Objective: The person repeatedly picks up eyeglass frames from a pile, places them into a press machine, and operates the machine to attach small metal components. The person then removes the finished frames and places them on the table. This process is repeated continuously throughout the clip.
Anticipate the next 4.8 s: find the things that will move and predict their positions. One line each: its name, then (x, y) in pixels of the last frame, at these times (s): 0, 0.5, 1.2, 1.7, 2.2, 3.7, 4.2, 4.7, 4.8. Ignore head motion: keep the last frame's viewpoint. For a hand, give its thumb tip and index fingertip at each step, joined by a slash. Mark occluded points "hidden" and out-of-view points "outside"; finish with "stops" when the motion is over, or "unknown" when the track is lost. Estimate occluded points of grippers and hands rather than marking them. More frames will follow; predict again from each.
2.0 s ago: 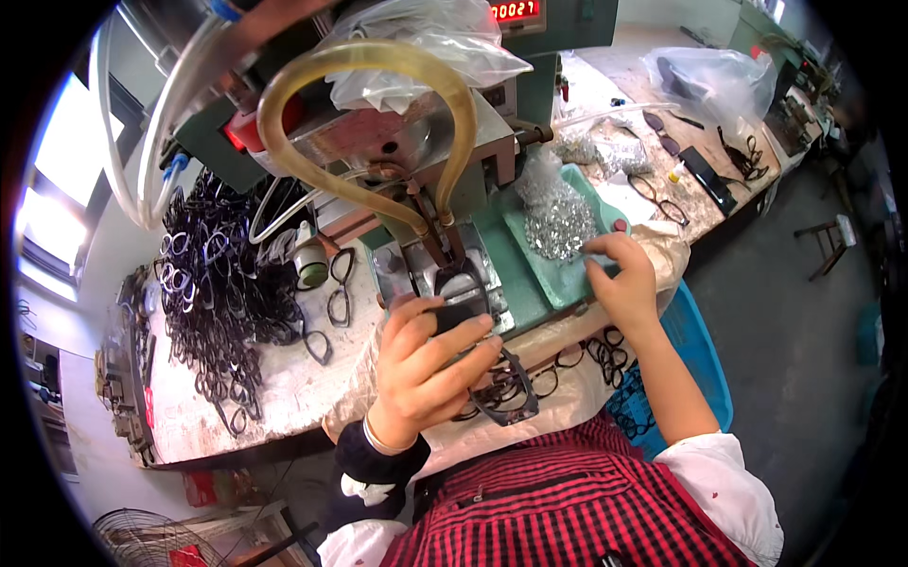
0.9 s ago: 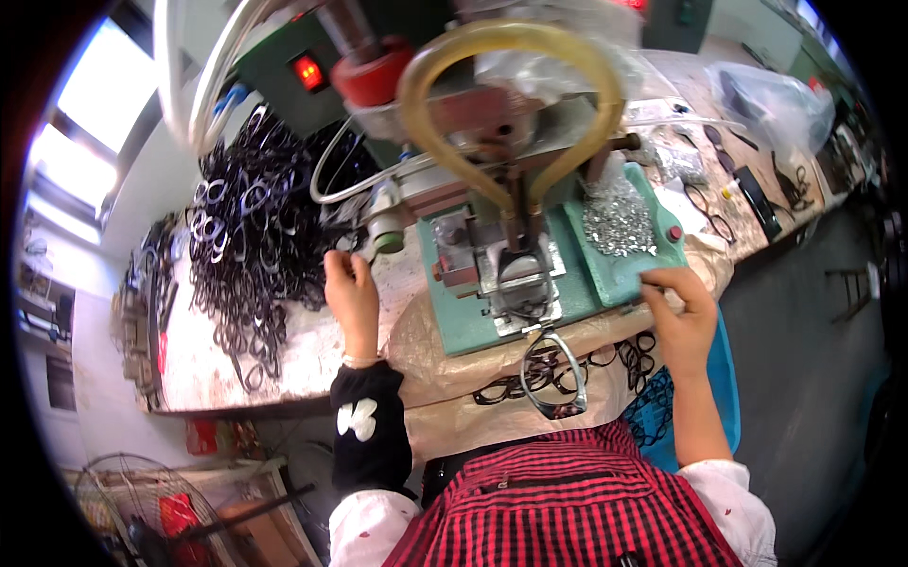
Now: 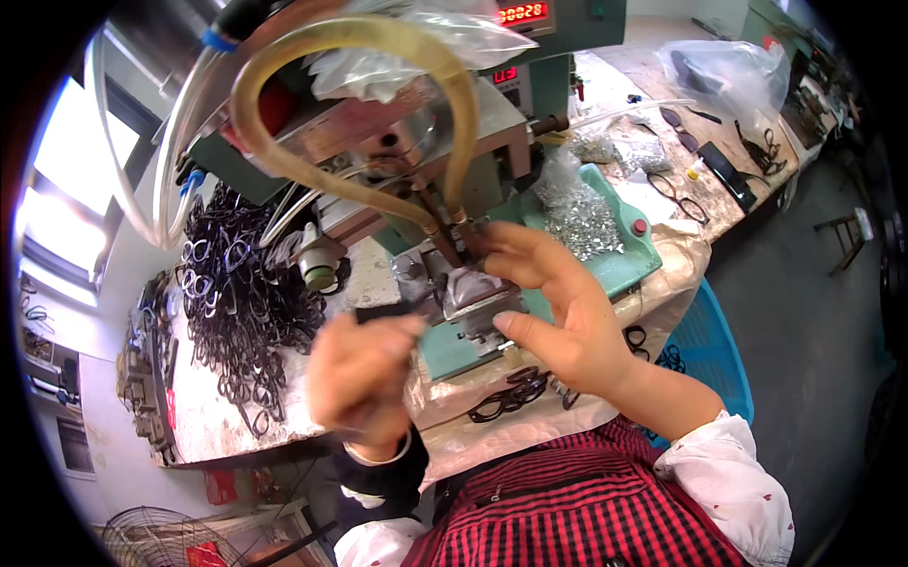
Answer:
dark eyeglass frame: (372, 347) (502, 350) (508, 350) (508, 350) (508, 350) hidden hidden hidden hidden
dark eyeglass frame: (329, 347) (329, 347) (329, 347) (331, 341) (366, 349) (501, 353) stops
dark eyeglass frame: hidden hidden hidden hidden hidden hidden (311, 282) (358, 328) (372, 353)
left hand: (405, 352)/(402, 348) (510, 362)/(515, 348) (297, 360)/(298, 350) (356, 339)/(329, 338) (365, 369)/(362, 352) (340, 375)/(310, 364) (327, 300)/(326, 295) (333, 309)/(355, 312) (342, 329)/(360, 330)
right hand: (504, 307)/(498, 228) (626, 247)/(614, 222) (599, 253)/(597, 240) (628, 279)/(629, 268) (497, 264)/(506, 214) (622, 262)/(622, 250) (612, 287)/(608, 270) (524, 255)/(523, 243) (508, 259)/(508, 240)

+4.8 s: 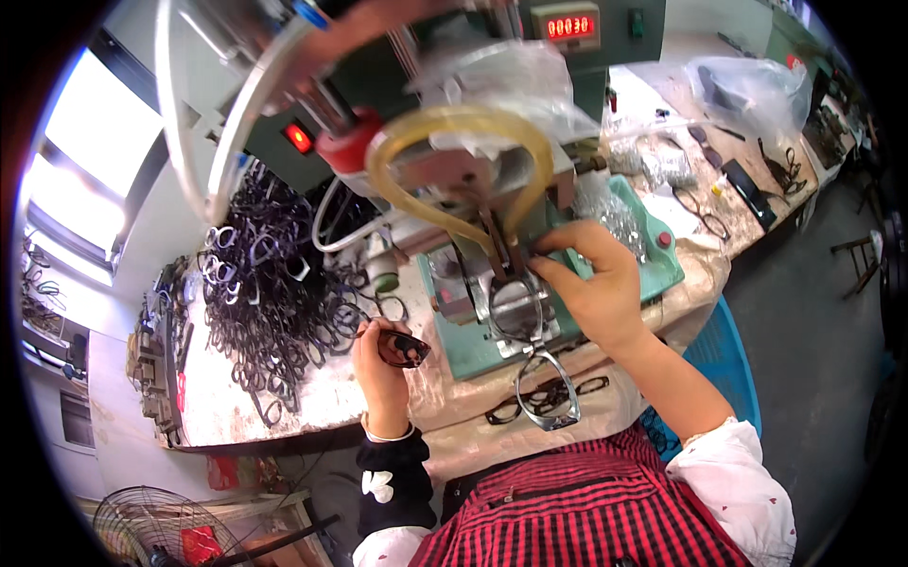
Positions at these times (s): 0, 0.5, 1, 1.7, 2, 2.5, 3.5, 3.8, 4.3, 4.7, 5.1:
dark eyeglass frame: (394, 344) (300, 299) (538, 344) (531, 349) (531, 349) (531, 349) hidden hidden hidden hidden hidden
dark eyeglass frame: (377, 302) (377, 302) (377, 302) (377, 302) (371, 305) (377, 310) (533, 349) (530, 351) stops
dark eyeglass frame: hidden hidden hidden hidden hidden hidden hidden hidden hidden (333, 315) (303, 335)
left hand: (365, 320)/(384, 321) (282, 281)/(326, 254) (538, 322)/(553, 345) (360, 312)/(356, 312) (369, 291)/(362, 294) (355, 296)/(359, 290) (532, 358)/(544, 351) (530, 355)/(540, 346) (322, 319)/(320, 312) (332, 320)/(334, 311) (305, 327)/(303, 333)
right hand: (540, 259)/(542, 240) (510, 272)/(526, 207) (645, 227)/(655, 192) (632, 260)/(631, 252) (641, 269)/(639, 261) (545, 253)/(543, 233) (650, 231)/(660, 196) (621, 275)/(628, 267) (631, 255)/(630, 242) (661, 281)/(663, 271) (535, 257)/(536, 219)

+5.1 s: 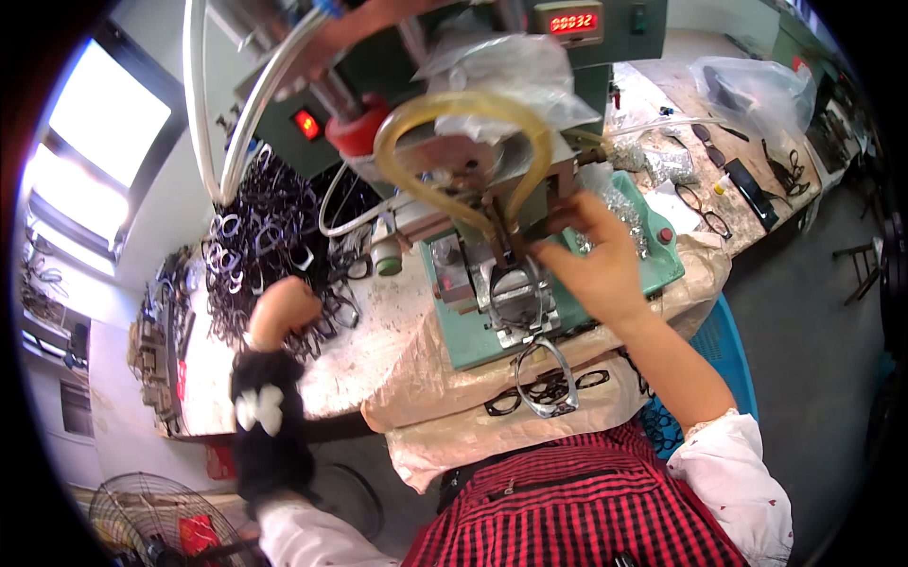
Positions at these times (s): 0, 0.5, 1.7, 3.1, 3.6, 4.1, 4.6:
dark eyeglass frame: (312, 315) (366, 258) (538, 334) (538, 334) hidden hidden hidden
dark eyeglass frame: hidden hidden (378, 279) (368, 312) (344, 307) (355, 269) (529, 345)
left hand: (315, 307)/(312, 313) (375, 275)/(372, 257) (472, 387)/(462, 368) (330, 325)/(333, 302) (350, 329)/(349, 295) (366, 274)/(364, 261) (524, 362)/(540, 337)
right hand: (544, 246)/(546, 210) (520, 257)/(531, 212) (648, 265)/(653, 261) (539, 254)/(549, 223) (531, 259)/(546, 215) (523, 262)/(549, 210) (586, 237)/(592, 184)

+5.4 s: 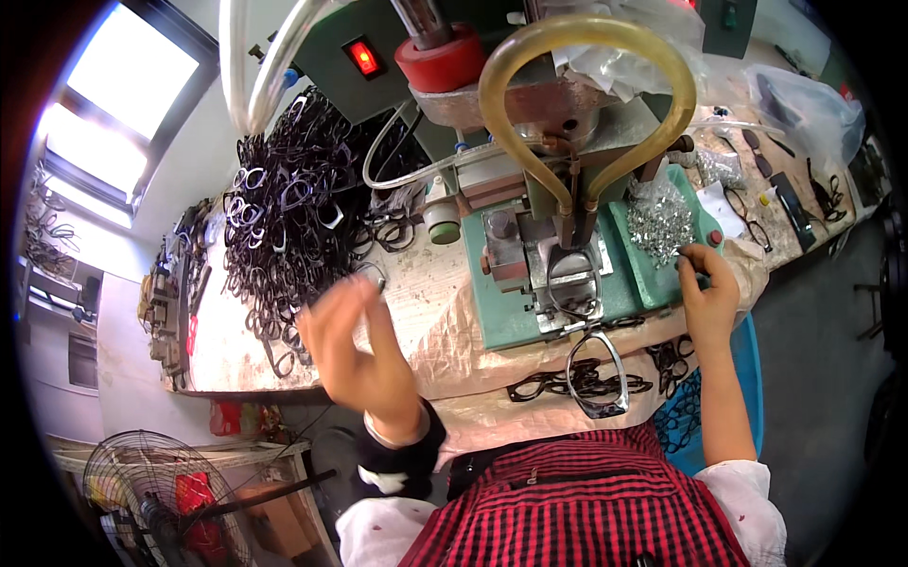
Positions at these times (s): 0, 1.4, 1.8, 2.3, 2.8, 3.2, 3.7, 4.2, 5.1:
dark eyeglass frame: hidden (413, 246) (406, 308) (396, 242) (380, 256) (424, 286) (588, 335) stops
dark eyeglass frame: hidden hidden hidden hidden hidden hidden hidden (377, 260) (396, 332)
left hand: (371, 294)/(373, 286) (399, 267)/(391, 237) (404, 338)/(413, 303) (423, 258)/(411, 245) (396, 278)/(391, 263) (450, 292)/(445, 293) (579, 340)/(597, 330) (392, 332)/(388, 323) (393, 303)/(381, 297)
right hand: (682, 263)/(685, 253) (567, 249)/(587, 193) (578, 250)/(584, 224) (575, 253)/(601, 189) (569, 247)/(596, 191) (580, 293)/(607, 212) (687, 253)/(691, 236) (677, 260)/(680, 250) (635, 260)/(637, 240)

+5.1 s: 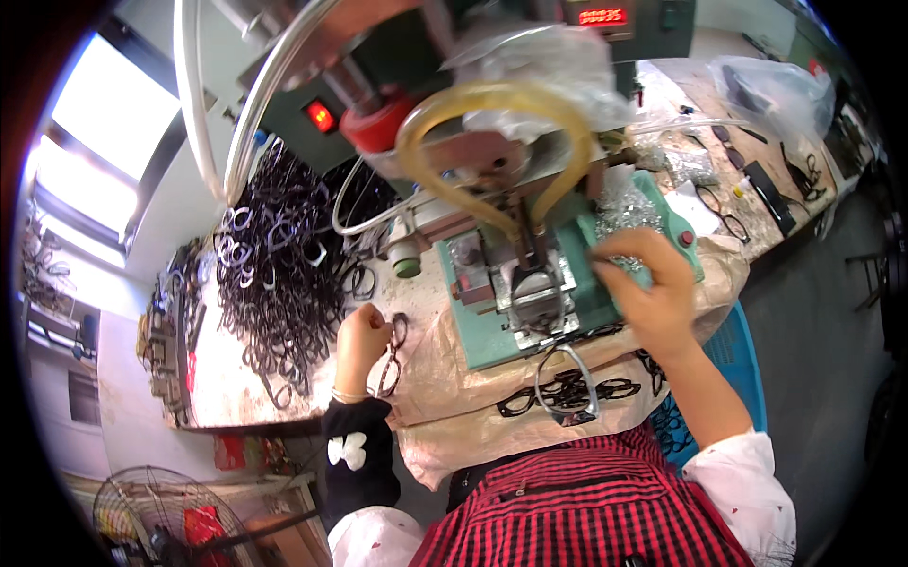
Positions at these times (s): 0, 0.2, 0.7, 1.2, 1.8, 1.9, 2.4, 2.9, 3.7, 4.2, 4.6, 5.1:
dark eyeglass frame: (392, 354) (396, 329) (388, 316) (552, 353) (554, 350) (555, 345) (555, 345) (555, 345) hidden hidden hidden hidden
dark eyeglass frame: hidden hidden hidden hidden hidden hidden (358, 259) (349, 284) (447, 402) (550, 347) stops
dark eyeglass frame: hidden hidden hidden hidden hidden hidden hidden hidden (421, 249) (421, 249) (421, 249) (403, 255)
left hand: (387, 327)/(376, 321) (408, 337)/(379, 328) (399, 324)/(381, 316) (529, 363)/(553, 344) (545, 380)/(563, 352) (502, 392)/(511, 378) (377, 268)/(356, 276) (363, 279)/(353, 296) (443, 340)/(490, 358) (560, 317)/(579, 345) (470, 373)/(480, 368) (415, 256)/(413, 244)
right hand: (606, 271)/(606, 252) (554, 253)/(562, 216) (545, 268)/(555, 218) (643, 251)/(650, 247) (653, 268)/(660, 264) (660, 268)/(666, 265) (661, 262)/(660, 254) (612, 264)/(611, 244) (564, 303)/(566, 222) (665, 266)/(669, 250) (653, 268)/(659, 264) (659, 276)/(661, 268)

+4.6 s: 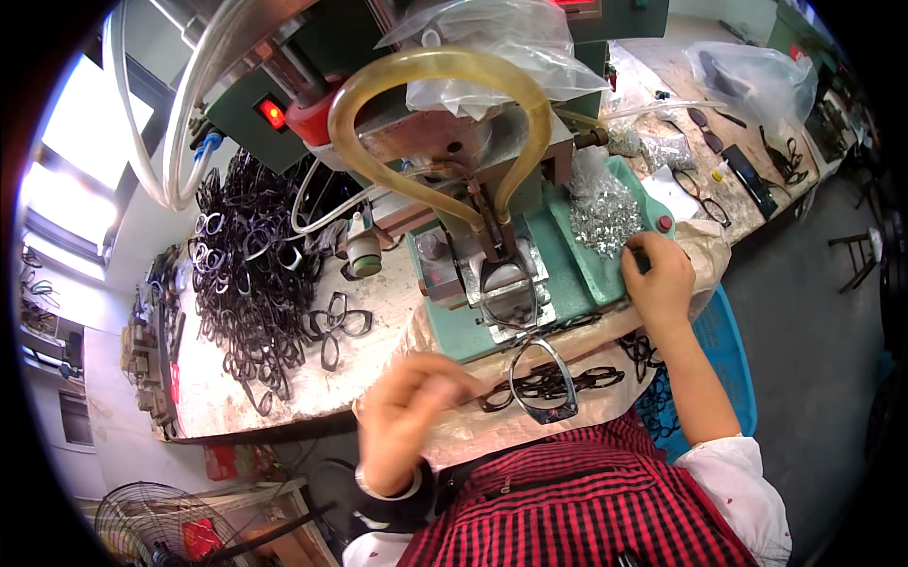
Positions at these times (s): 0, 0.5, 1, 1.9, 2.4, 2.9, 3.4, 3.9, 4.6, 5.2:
dark eyeglass frame: (369, 255) (372, 252) (351, 315) (307, 257) (508, 356) (524, 342) (528, 341) (528, 341) (528, 341) hidden
dark eyeglass frame: (333, 330) (333, 330) (333, 330) (333, 330) (333, 330) (333, 330) (333, 330) (351, 278) (285, 336) (521, 341)
dark eyeglass frame: (339, 323) (339, 323) (339, 323) (339, 323) (339, 323) (339, 323) (339, 323) (374, 261) (361, 269) (361, 269)
left hand: (436, 374)/(448, 369) (385, 253)/(382, 241) (322, 297)/(339, 298) (312, 282)/(308, 251) (492, 366)/(505, 348) (521, 355)/(532, 339) (291, 362)/(302, 346) (360, 278)/(356, 267) (324, 344)/(320, 319) (510, 365)/(523, 345)
right hand: (629, 254)/(635, 249) (635, 262)/(637, 254) (621, 256)/(621, 247) (500, 250)/(516, 197) (547, 301)/(538, 209) (618, 259)/(625, 254) (629, 237)/(627, 226) (624, 258)/(631, 251) (515, 249)/(520, 203) (586, 246)/(578, 178)

